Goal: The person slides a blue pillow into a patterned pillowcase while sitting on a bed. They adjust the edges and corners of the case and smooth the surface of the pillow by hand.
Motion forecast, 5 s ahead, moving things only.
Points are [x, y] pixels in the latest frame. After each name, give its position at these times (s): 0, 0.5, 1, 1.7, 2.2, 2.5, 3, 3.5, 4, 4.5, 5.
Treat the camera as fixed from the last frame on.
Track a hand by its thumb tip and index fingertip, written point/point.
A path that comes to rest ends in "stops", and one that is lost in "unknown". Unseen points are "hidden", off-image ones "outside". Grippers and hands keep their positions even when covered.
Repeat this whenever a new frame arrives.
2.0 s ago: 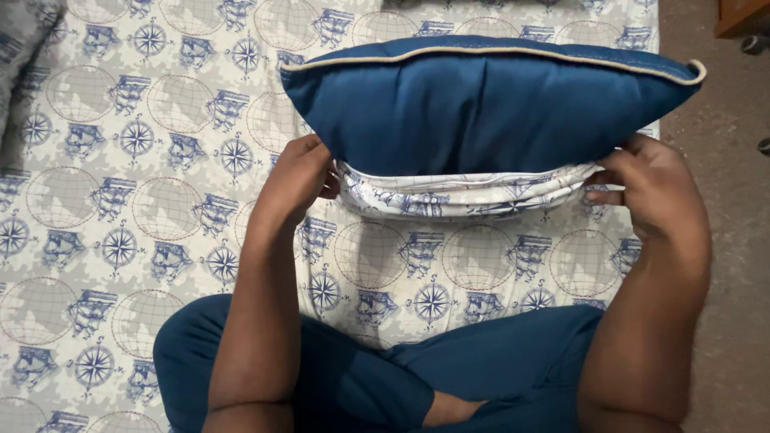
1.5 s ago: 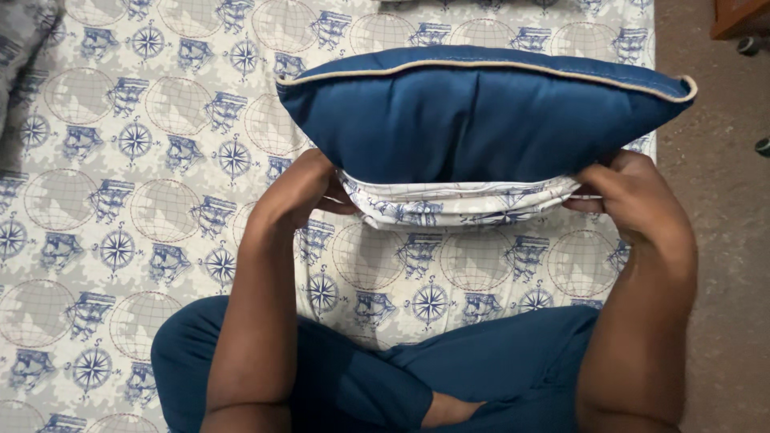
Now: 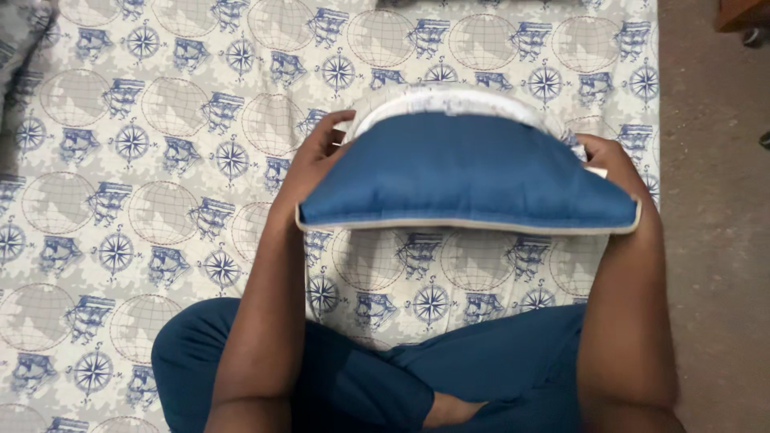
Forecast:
blue square pillow: [463, 168] [456, 188] [453, 204] [450, 152] [447, 100] [445, 59] [491, 69] [465, 89] [469, 117] [473, 120] [471, 59]
white nautical-patterned pillowcase: [455, 102] [453, 118] [447, 130] [470, 105] [461, 194] [460, 184] [497, 195] [462, 182] [466, 201] [467, 203] [479, 153]
left hand: [359, 141]/[357, 116] [367, 144]/[356, 147] [368, 154]/[356, 173] [330, 125]/[322, 109] [340, 132]/[340, 130] [313, 137]/[335, 108] [362, 198]/[362, 114] [374, 167]/[374, 140] [374, 171]/[371, 163] [370, 182]/[355, 170] [373, 162]/[373, 147]
right hand: [564, 158]/[558, 147] [528, 146]/[529, 147] [524, 161]/[542, 168] [573, 134]/[596, 96] [541, 141]/[561, 103] [572, 145]/[595, 100] [566, 154]/[593, 103] [529, 156]/[548, 111] [547, 168]/[554, 158] [567, 189]/[572, 153] [595, 137]/[584, 134]

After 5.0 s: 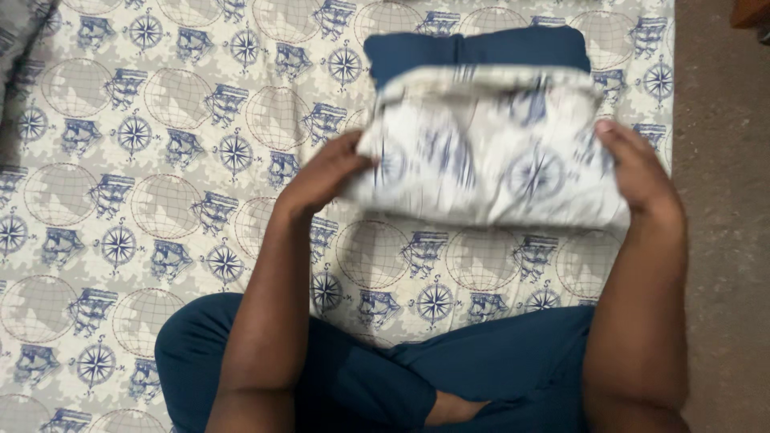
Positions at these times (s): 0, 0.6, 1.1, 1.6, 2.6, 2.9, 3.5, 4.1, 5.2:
white nautical-patterned pillowcase: [484, 150] [503, 122] [494, 139] [496, 152] [497, 126] [494, 126] [499, 116] [495, 136] [488, 105]
left hand: [377, 159]/[376, 144] [316, 130]/[323, 112] [333, 135]/[336, 112] [347, 153]/[352, 127] [334, 130]/[339, 115] [333, 139]/[337, 125] [350, 136]/[357, 129] [363, 137]/[371, 134] [374, 139]/[381, 148]
right hand: [601, 135]/[589, 132] [682, 113]/[642, 73] [653, 105]/[621, 91] [647, 108]/[620, 96] [645, 111]/[630, 87] [623, 120]/[601, 109] [612, 114]/[575, 102] [599, 120]/[573, 114] [584, 132]/[565, 115]

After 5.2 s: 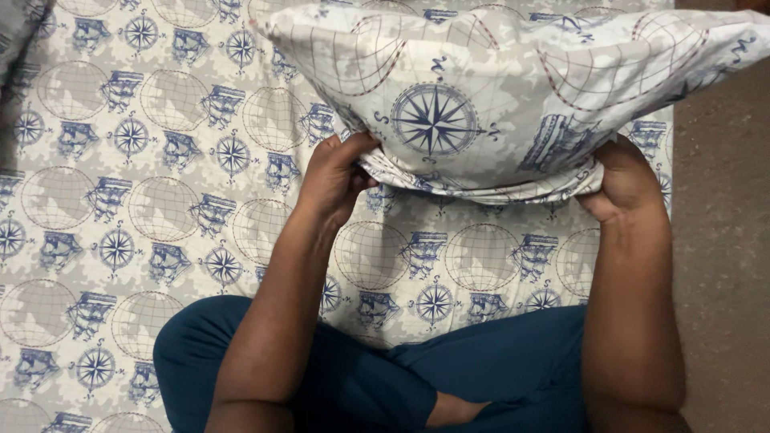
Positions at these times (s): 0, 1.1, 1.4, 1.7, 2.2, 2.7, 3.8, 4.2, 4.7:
blue square pillow: hidden hidden [376, 67] [457, 91] hidden hidden hidden [360, 90] [442, 103]
white nautical-patterned pillowcase: [487, 102] [514, 157] [514, 166] [509, 184] [502, 162] [498, 116] [476, 132] [474, 164] [462, 177]
left hand: [371, 138]/[379, 147] [352, 133]/[371, 135] [357, 156]/[368, 119] [391, 173]/[387, 148] [372, 146]/[374, 144] [335, 138]/[350, 110] [297, 114]/[329, 107] [360, 152]/[363, 132] [390, 162]/[376, 157]
right hand: [584, 130]/[565, 113] [669, 94]/[606, 88] [680, 96]/[612, 84] [668, 96]/[600, 86] [673, 92]/[605, 82] [672, 96]/[594, 77] [618, 134]/[586, 114] [601, 158]/[576, 136] [530, 161]/[530, 145]

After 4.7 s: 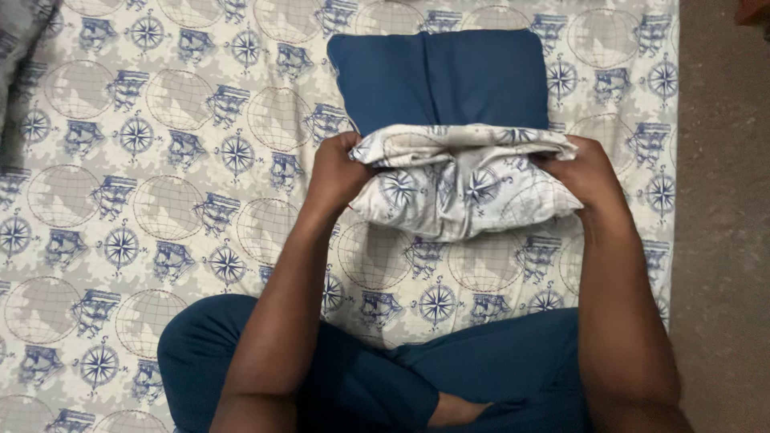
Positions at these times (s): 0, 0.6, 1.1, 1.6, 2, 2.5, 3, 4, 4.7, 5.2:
blue square pillow: [443, 102] [448, 79] [441, 50] [443, 75] [446, 82] [462, 141] stops
white nautical-patterned pillowcase: [463, 178] [477, 158] [485, 132] [484, 162] [487, 178] [464, 143] [464, 143] [459, 160] [486, 135] outside
left hand: [390, 162]/[376, 157] [367, 131]/[368, 111] [359, 149]/[364, 98] [394, 160]/[381, 138] [382, 178]/[383, 161] [368, 134]/[358, 110] [372, 123]/[366, 111] [426, 182]/[456, 141] [378, 115]/[376, 96] outside
right hand: [533, 160]/[533, 145] [589, 138]/[574, 120] [616, 127]/[585, 105] [569, 152]/[568, 140] [583, 163]/[599, 146] [586, 135]/[575, 102] [585, 122]/[592, 99] [503, 170]/[505, 162] [665, 73]/[660, 84] outside

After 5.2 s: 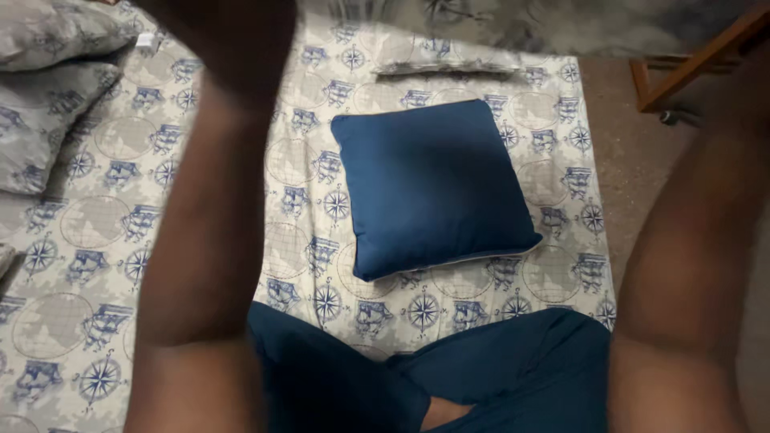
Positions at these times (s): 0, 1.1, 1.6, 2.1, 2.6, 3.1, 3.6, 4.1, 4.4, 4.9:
blue square pillow: [431, 186] [431, 186] [422, 184] [416, 183] [410, 141] [409, 157] [411, 186] stops
white nautical-patterned pillowcase: [505, 22] [196, 167] [170, 203] stops
left hand: [298, 60]/[299, 53] [99, 209]/[80, 215] [342, 191]/[308, 187] [377, 188]/[354, 193] [306, 153]/[322, 154] [357, 173]/[333, 168] [401, 188]/[379, 146] [386, 188]/[342, 158] [369, 174]/[328, 153] [402, 185]/[382, 146]
right hand: outside [369, 220]/[365, 208] [505, 176]/[514, 194] [484, 178]/[497, 183] [570, 146]/[541, 147] [486, 170]/[495, 194] [447, 188]/[437, 172] [438, 181]/[474, 149] [517, 167]/[551, 155] [431, 181]/[456, 142]

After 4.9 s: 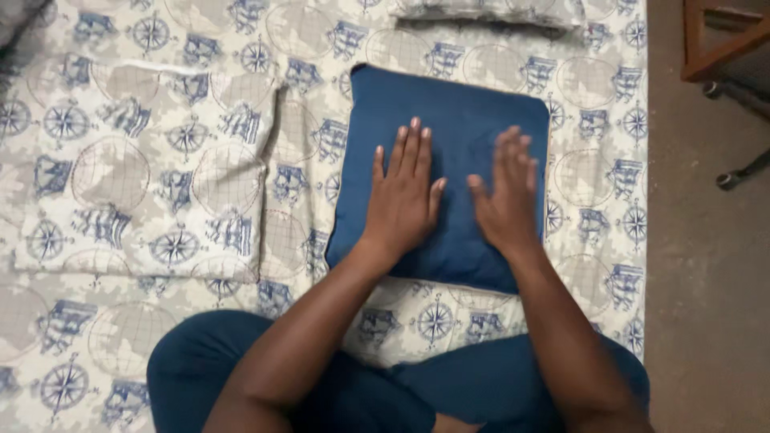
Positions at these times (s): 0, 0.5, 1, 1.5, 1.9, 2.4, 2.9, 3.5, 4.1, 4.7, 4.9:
blue square pillow: [442, 179] [442, 179] [442, 179] [443, 182] [490, 142] [491, 142] [447, 179] stops
left hand: [441, 181]/[423, 132] [445, 174]/[418, 121] [435, 180]/[419, 134] [372, 137]/[358, 144] [461, 222]/[459, 227] [410, 158]/[386, 173] [448, 164]/[418, 110] [458, 168]/[427, 119] [425, 79]/[390, 70] [382, 105]/[354, 83] [370, 114]/[343, 97]
right hand: [469, 176]/[504, 133] [488, 174]/[527, 133] [453, 190]/[474, 151] [468, 187]/[491, 144] [494, 175]/[526, 136] [546, 154]/[591, 153] [543, 180]/[611, 137] [460, 168]/[503, 132] [501, 90]/[525, 80] [516, 106]/[541, 102] [525, 130]/[542, 123]

